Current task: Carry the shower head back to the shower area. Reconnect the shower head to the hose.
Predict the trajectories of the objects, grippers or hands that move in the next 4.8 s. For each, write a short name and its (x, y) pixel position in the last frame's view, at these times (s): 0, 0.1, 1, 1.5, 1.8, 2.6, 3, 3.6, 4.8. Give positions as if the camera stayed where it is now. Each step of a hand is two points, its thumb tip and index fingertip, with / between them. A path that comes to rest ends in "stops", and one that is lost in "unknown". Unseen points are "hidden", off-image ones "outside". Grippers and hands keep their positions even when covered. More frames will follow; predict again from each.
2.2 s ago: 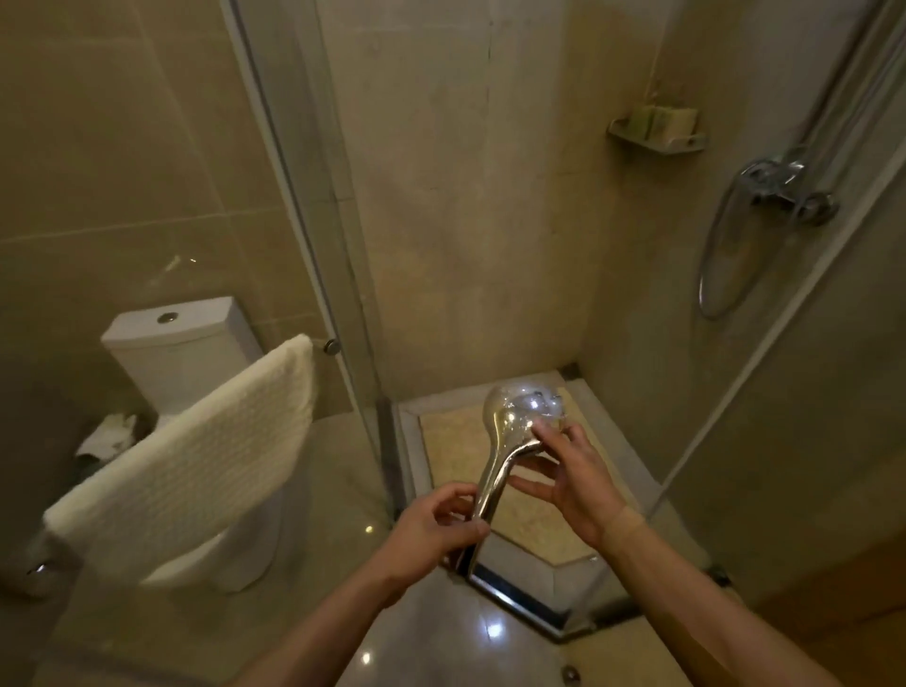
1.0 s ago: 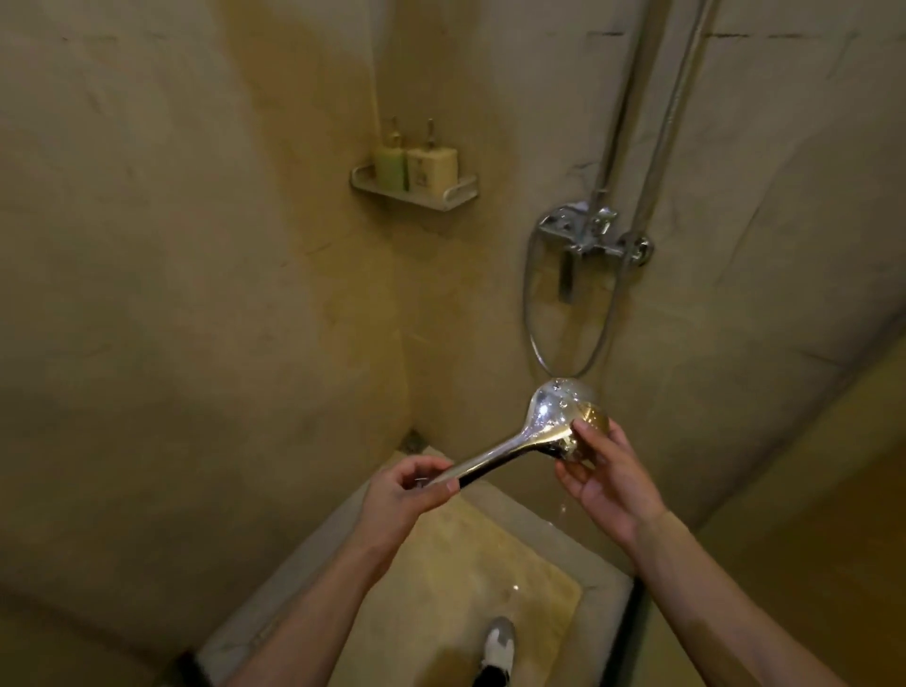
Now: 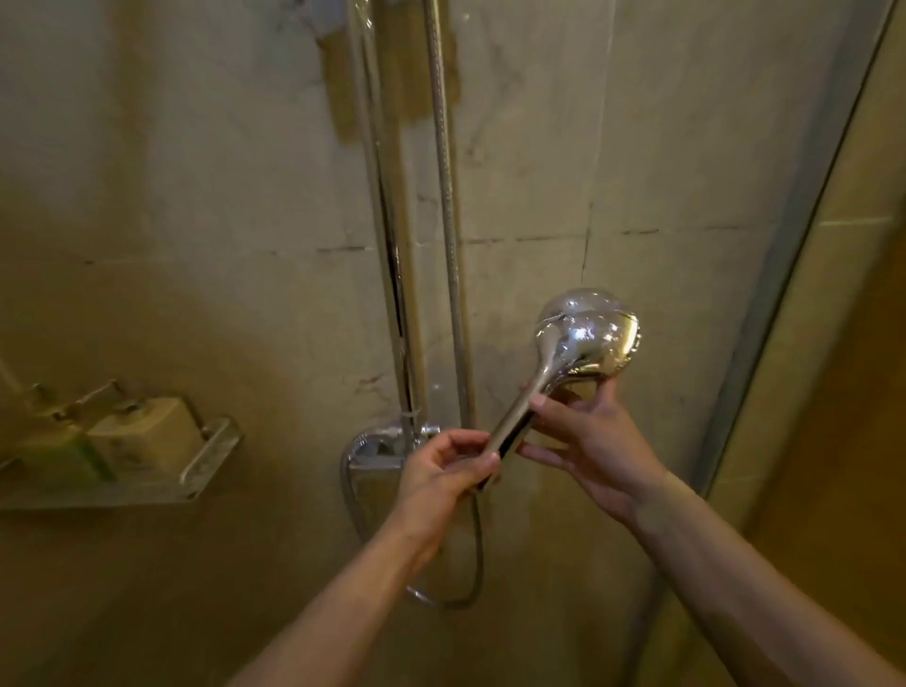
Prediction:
chrome handheld shower head: (558, 367) (551, 338) (609, 9) outside (644, 1) (668, 287) (642, 326) (658, 363) (636, 368)
flexible metal shower hose: (464, 382) (464, 382) (464, 382) (467, 316) (508, 331) (461, 600) (472, 667) outside outside
left hand: (497, 467)/(492, 443) (492, 434)/(486, 414) (463, 20)/outside outside outside (523, 441)/(531, 416) (511, 471)/(526, 454) (530, 492)/(548, 484) (518, 497)/(535, 492)
right hand: (529, 408)/(556, 363) (511, 374)/(552, 316) (550, 77)/(608, 2) (572, 54)/outside (598, 48)/outside (627, 314)/(663, 272) (586, 369)/(631, 318) (575, 367)/(591, 364) (541, 409)/(570, 397)

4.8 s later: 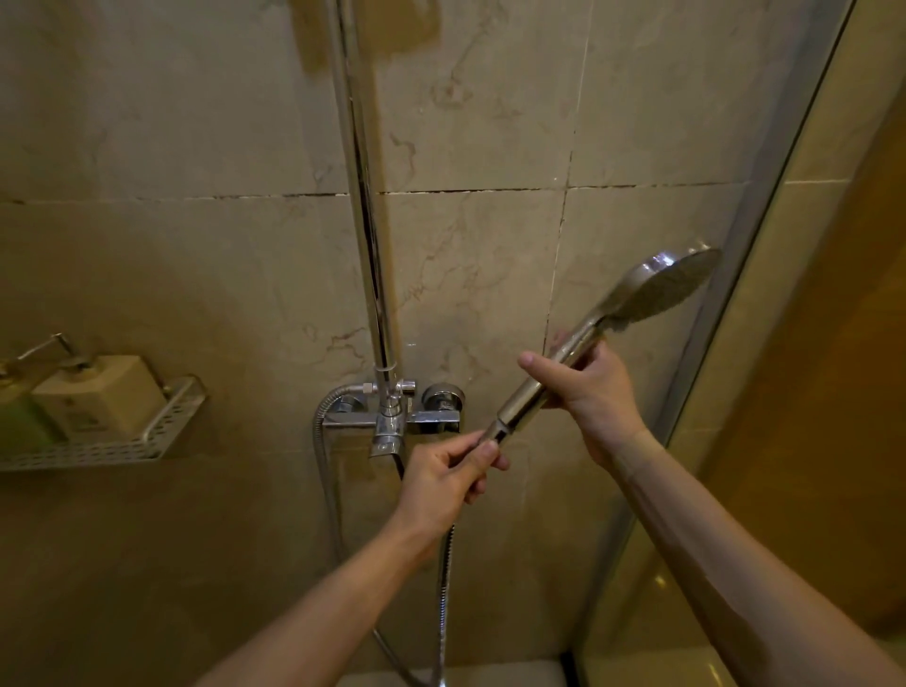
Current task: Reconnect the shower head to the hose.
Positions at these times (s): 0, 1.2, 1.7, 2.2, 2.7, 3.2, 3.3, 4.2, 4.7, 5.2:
chrome handheld shower head: (612, 314) (612, 322) (572, 317) (558, 311) (576, 328) (564, 331) (571, 331) (574, 345) (587, 341) (572, 340)
flexible metal shower hose: (442, 644) (443, 662) (468, 670) (447, 675) (458, 672) outside outside outside outside outside
left hand: (494, 442)/(511, 437) (500, 445)/(518, 477) (494, 450)/(510, 468) (505, 456)/(497, 463) (503, 462)/(498, 471) (505, 470)/(494, 478) (504, 468)/(496, 476) (503, 462)/(490, 467) (507, 463)/(497, 468) (534, 482)/(546, 491)
right hand: (518, 356)/(547, 345) (556, 313)/(563, 356) (530, 352)/(540, 339) (526, 379)/(518, 334) (522, 396)/(513, 342) (514, 394)/(509, 358) (511, 391)/(523, 367) (527, 411)/(521, 367) (520, 395)/(531, 388) (542, 373)/(524, 347)

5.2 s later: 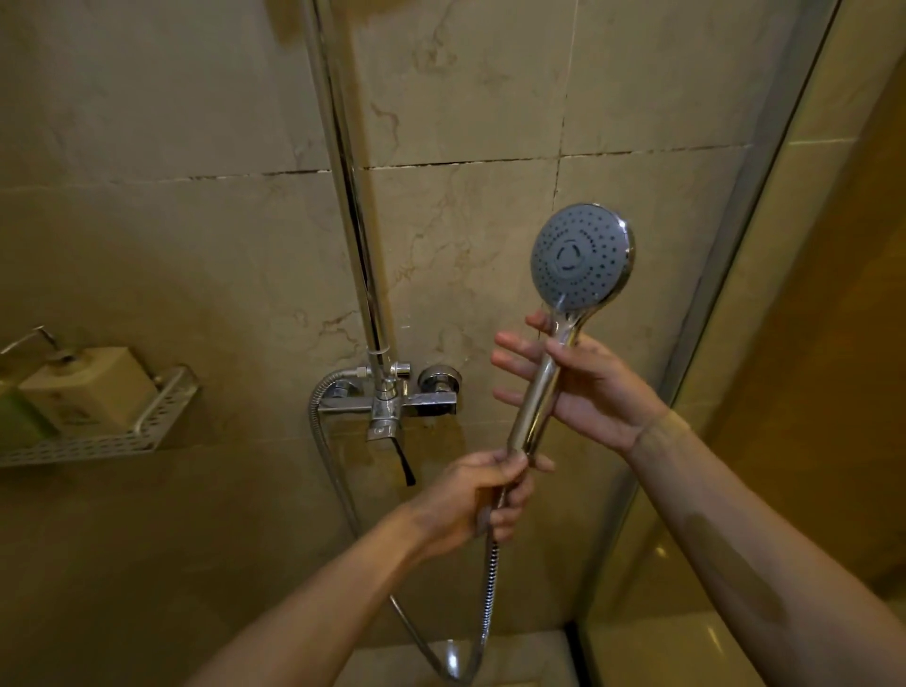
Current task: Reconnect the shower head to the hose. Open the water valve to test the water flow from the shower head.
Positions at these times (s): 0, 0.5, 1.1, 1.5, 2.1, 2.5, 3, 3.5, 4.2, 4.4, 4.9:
chrome handheld shower head: (568, 316) (543, 321) (564, 390) (605, 488) (687, 592) (708, 599) (729, 603) (701, 573) (697, 561) (693, 552) (673, 538)
flexible metal shower hose: (469, 674) (468, 670) (494, 686) outside outside outside outside outside (441, 682) (437, 682) outside
chrome faucet lever: (401, 459) (401, 459) (401, 459) (380, 460) (377, 462) (373, 468) (375, 470) (379, 467) (381, 463) (380, 463) (387, 455)
left hand: (532, 461)/(544, 470) (530, 473)/(514, 491) (511, 513)/(497, 498) (392, 454)/(387, 444) (392, 463)/(399, 463) (389, 463)/(394, 467) (391, 465)/(395, 473) (391, 465)/(394, 477) (395, 470)/(398, 474) (397, 476)/(392, 482) (396, 475)/(400, 470)
right hand: (537, 351)/(519, 324) (489, 341)/(521, 385) (526, 407)/(538, 421) (568, 506)/(591, 539) (649, 607)/(652, 637) (670, 607)/(668, 628) (697, 617)/(702, 640) (670, 589)/(675, 611) (667, 576)/(674, 596) (663, 569)/(669, 586) (644, 554)/(649, 569)

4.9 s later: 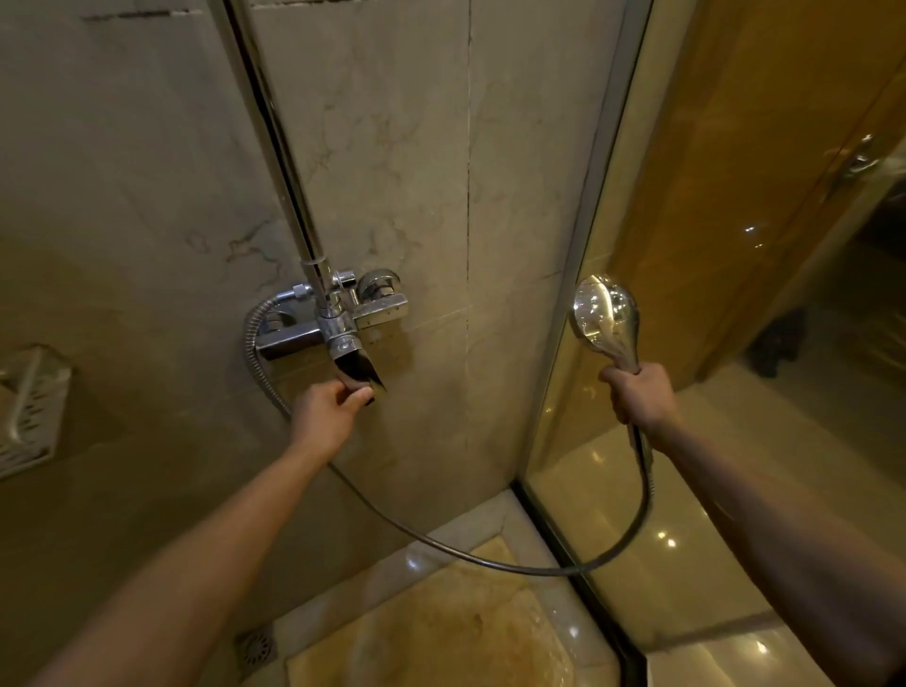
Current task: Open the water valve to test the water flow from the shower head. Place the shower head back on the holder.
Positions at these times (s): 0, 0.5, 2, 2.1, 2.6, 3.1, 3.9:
chrome handheld shower head: (621, 356) (523, 299) hidden hidden hidden hidden hidden
flexible metal shower hose: (467, 557) (428, 575) outside outside outside outside outside
chrome faucet lever: (358, 370) (357, 401) hidden hidden hidden hidden hidden
left hand: (369, 389)/(368, 385) (410, 333)/(404, 266) unknown
right hand: (601, 377)/(610, 385) (497, 315)/(502, 302) outside unknown

